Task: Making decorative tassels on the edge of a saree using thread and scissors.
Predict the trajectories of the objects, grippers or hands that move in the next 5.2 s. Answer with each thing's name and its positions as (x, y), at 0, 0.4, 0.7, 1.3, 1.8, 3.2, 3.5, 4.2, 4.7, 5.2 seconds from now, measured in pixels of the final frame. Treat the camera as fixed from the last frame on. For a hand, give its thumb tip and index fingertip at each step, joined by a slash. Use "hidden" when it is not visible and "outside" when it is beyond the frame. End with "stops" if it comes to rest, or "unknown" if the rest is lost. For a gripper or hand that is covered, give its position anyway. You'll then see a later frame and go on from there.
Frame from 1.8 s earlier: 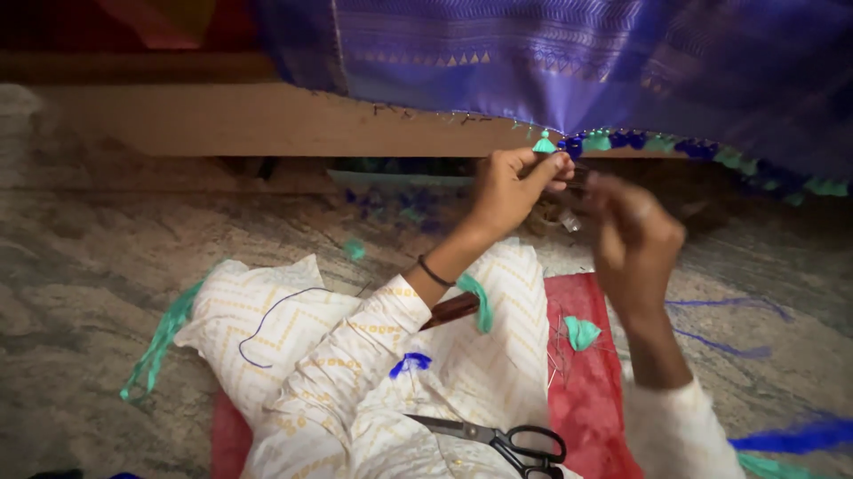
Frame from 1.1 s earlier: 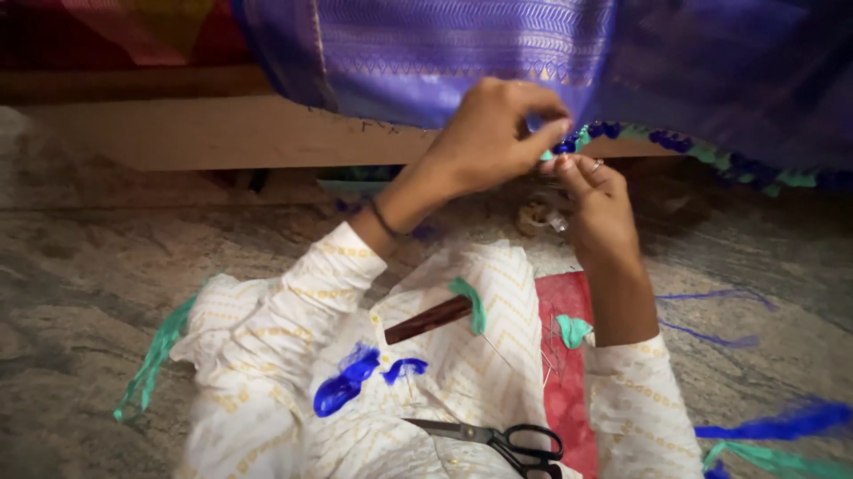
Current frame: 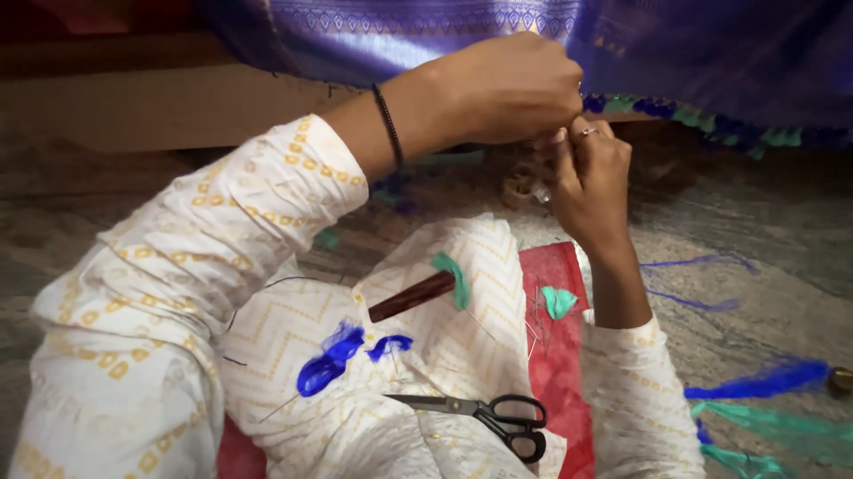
purple saree with tassels: (546, 29) (579, 56) (587, 55) (617, 31) (592, 20) (574, 28) (575, 31) (575, 29) (581, 29) (583, 30)
black-handled scissors: (473, 410) (473, 410) (473, 410) (521, 403) (649, 227) (660, 197) (656, 192) (656, 189) (670, 192) (673, 187)
left hand: (548, 125)/(533, 108) (549, 116)/(536, 105) (546, 122)/(537, 120) (589, 52)/(603, 58) (569, 47)/(580, 55) (548, 54)/(557, 52) (543, 58)/(560, 52) (541, 53)/(557, 46) (545, 61)/(558, 56) (541, 67)/(554, 64)
right hand: (556, 126)/(546, 137) (567, 157)/(561, 167) (529, 375)/(527, 375) (542, 415)/(544, 414) (601, 302)/(639, 288) (614, 276)/(666, 272) (615, 269)/(661, 268) (625, 264)/(658, 260) (629, 280)/(685, 271) (639, 262)/(689, 263)

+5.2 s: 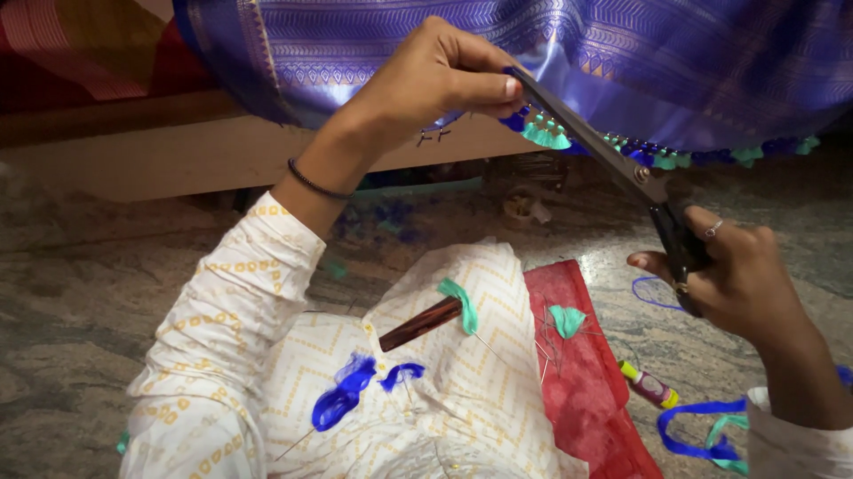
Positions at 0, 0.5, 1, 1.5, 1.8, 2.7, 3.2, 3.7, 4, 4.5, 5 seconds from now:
purple saree with tassels: (549, 53) (548, 53) (546, 54) (544, 52) (540, 53) (533, 62) (523, 68) (498, 69) (479, 68) (489, 65) (517, 49)
black-handled scissors: (648, 186) (646, 191) (638, 181) (642, 176) (648, 181) (649, 184) (527, 391) (474, 431) (479, 420) stops
left hand: (514, 89)/(528, 85) (509, 86)/(519, 84) (504, 89)/(517, 88) (500, 89)/(509, 84) (497, 85)/(508, 82) (472, 139)/(481, 122) (470, 118)/(478, 124) (474, 130)/(473, 134) (466, 140)/(464, 135) (472, 166)/(452, 137) (492, 159)/(513, 134)
right hand: (635, 262)/(684, 259) (627, 273)/(679, 265) (625, 265)/(669, 241) (638, 254)/(679, 245) (632, 271)/(679, 249) (626, 263)/(661, 253) (534, 430)/(542, 418) (510, 459)/(506, 441) (486, 293)/(479, 273) (474, 145)/(464, 154) (520, 162)/(504, 173)

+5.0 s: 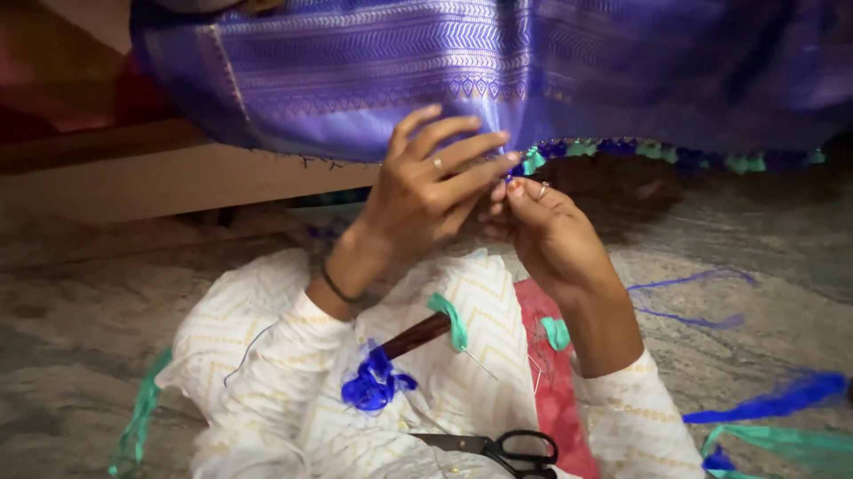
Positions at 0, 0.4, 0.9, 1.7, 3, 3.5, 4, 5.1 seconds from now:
purple saree with tassels: (513, 72) (527, 72) (528, 71) (506, 71) (502, 79) stops
black-handled scissors: (485, 447) (485, 447) (485, 447) (568, 348) (618, 230) (617, 228) (623, 228) (638, 221)
left hand: (489, 184)/(510, 159) (508, 183)/(534, 176) (515, 168)/(537, 154) (495, 121)/(508, 121) (492, 125)/(497, 123) (483, 134)/(492, 131) (483, 134)/(490, 130) (479, 132)/(482, 132)
right hand: (518, 184)/(501, 195) (531, 198)/(523, 207) (491, 381)/(492, 384) (575, 374)/(577, 376) (606, 297)/(654, 302) (610, 312)/(650, 289) (616, 302)/(658, 293) (626, 304)/(662, 281)

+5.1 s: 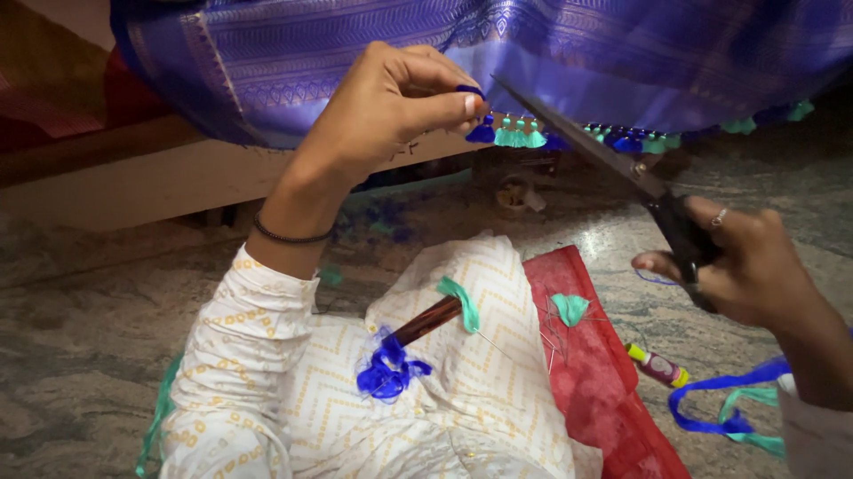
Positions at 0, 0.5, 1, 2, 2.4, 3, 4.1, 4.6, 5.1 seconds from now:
purple saree with tassels: (496, 56) (495, 57) (491, 53) (483, 58) (473, 64) (471, 62) (468, 61) (464, 61) (472, 100)
black-handled scissors: (644, 181) (620, 175) (628, 181) (628, 218) (483, 425) (472, 414) stops
left hand: (476, 103)/(479, 103) (474, 106)/(479, 102) (469, 105)/(475, 100) (460, 210)/(457, 190) (451, 103)/(464, 88) (495, 162)/(502, 161) (458, 117)/(468, 115) (469, 123)/(470, 115) (454, 126)/(456, 115)
right hand: (637, 269)/(671, 244) (619, 262)/(659, 237) (633, 271)/(665, 242) (620, 276)/(638, 264) (525, 451)/(520, 431) (507, 385)/(499, 368) unknown

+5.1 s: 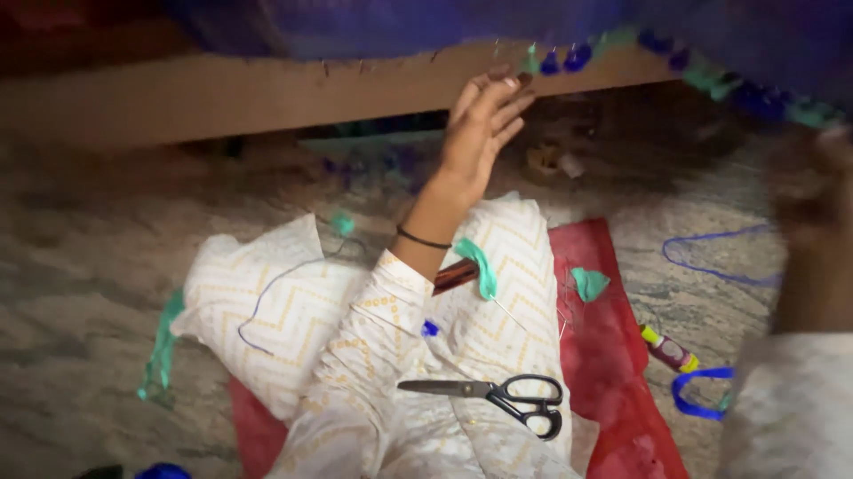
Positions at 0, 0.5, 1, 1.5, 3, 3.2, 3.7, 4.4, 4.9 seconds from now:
brown comb: (453, 277) (453, 277) (453, 277) (453, 277) (453, 277) (453, 277) (457, 321) (558, 270) (539, 294)
mint green thread bundle on a needle: (480, 266) (480, 266) (491, 285) (465, 254) (465, 289) (445, 271) (481, 237) (532, 271) (533, 271)
left hand: (509, 85)/(512, 73) (474, 133)/(482, 124) (486, 271)/(493, 264) (416, 259)/(427, 246) (454, 279)/(459, 267) (444, 265)/(450, 257) (489, 212)/(494, 202) (508, 286)/(515, 284) (501, 289)/(509, 287)
right hand: (785, 154)/(780, 172) (496, 306)/(505, 306) (505, 262)/(508, 266) (469, 281)/(464, 275) (458, 271)/(457, 268) (469, 248)/(466, 255) (476, 325)/(470, 314) (568, 293)/(569, 286) (571, 305)/(567, 291)

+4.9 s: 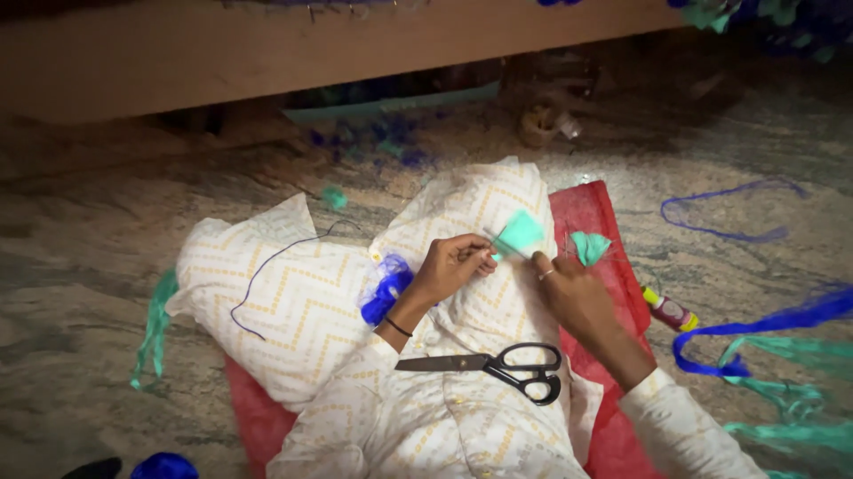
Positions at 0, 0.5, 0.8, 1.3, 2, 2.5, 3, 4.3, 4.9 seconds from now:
purple saree with tassels: (773, 19) (773, 19) (773, 19) (773, 19) outside outside outside outside outside
brown comb: (522, 254) (552, 225) (456, 337) stops
mint green thread bundle on a needle: (517, 233) (475, 229) (465, 223) (497, 187) (487, 189) (496, 204) (501, 201) (506, 124) (505, 235)
left hand: (486, 253)/(493, 250) (446, 234)/(451, 233) (454, 200)/(462, 195) (458, 77)/(456, 67) (451, 61)/(450, 48) (456, 53)/(458, 40) (456, 56)/(457, 47) (463, 64)/(465, 62) (450, 66)/(447, 70)
right hand: (556, 265)/(552, 251) (550, 245)/(549, 244) (494, 269)/(497, 261) (523, 159)/(521, 160) (517, 158)/(511, 153) (514, 170)/(510, 170) (519, 171)/(515, 167) (546, 71)/(543, 69) (494, 199)/(488, 195)

